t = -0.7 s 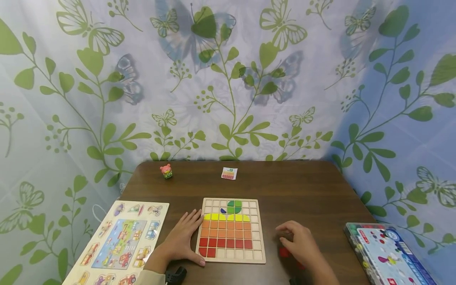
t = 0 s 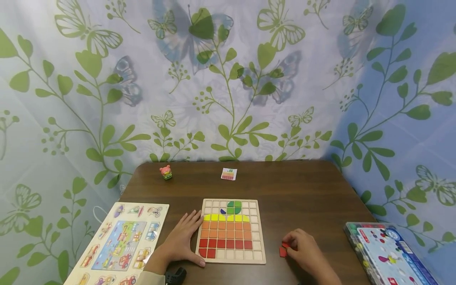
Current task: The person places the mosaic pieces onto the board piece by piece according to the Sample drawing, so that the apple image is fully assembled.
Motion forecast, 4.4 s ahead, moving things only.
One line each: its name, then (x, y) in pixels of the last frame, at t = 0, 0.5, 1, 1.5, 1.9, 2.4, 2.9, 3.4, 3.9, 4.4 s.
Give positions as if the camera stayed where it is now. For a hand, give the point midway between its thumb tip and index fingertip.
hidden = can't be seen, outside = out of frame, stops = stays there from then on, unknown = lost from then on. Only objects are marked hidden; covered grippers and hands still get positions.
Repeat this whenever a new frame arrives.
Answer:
red square mosaic tile: (286, 245) (253, 237) (220, 253) stops
red square mosaic tile: (303, 265) (303, 265) (303, 265) (303, 265) (303, 265) (303, 265) (303, 265) (301, 264) (304, 254) (279, 236)
right hand: (289, 248) (256, 240) (224, 256) (224, 258) (225, 260) (231, 254) (289, 242) (302, 265) (303, 257) (278, 239)

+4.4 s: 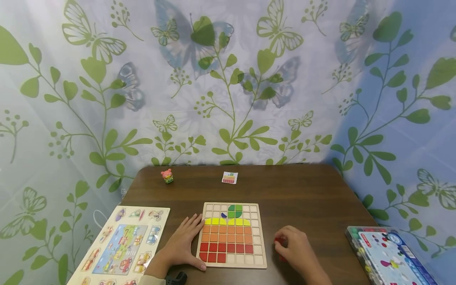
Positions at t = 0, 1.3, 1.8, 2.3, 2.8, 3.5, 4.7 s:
red square mosaic tile: (279, 240) (230, 257) stops
red square mosaic tile: (297, 257) (297, 257) (294, 255) (292, 253) (270, 244) (239, 258) (240, 258)
right hand: (279, 243) (234, 260) (279, 243) (293, 254) (272, 248) (242, 262) (282, 260)

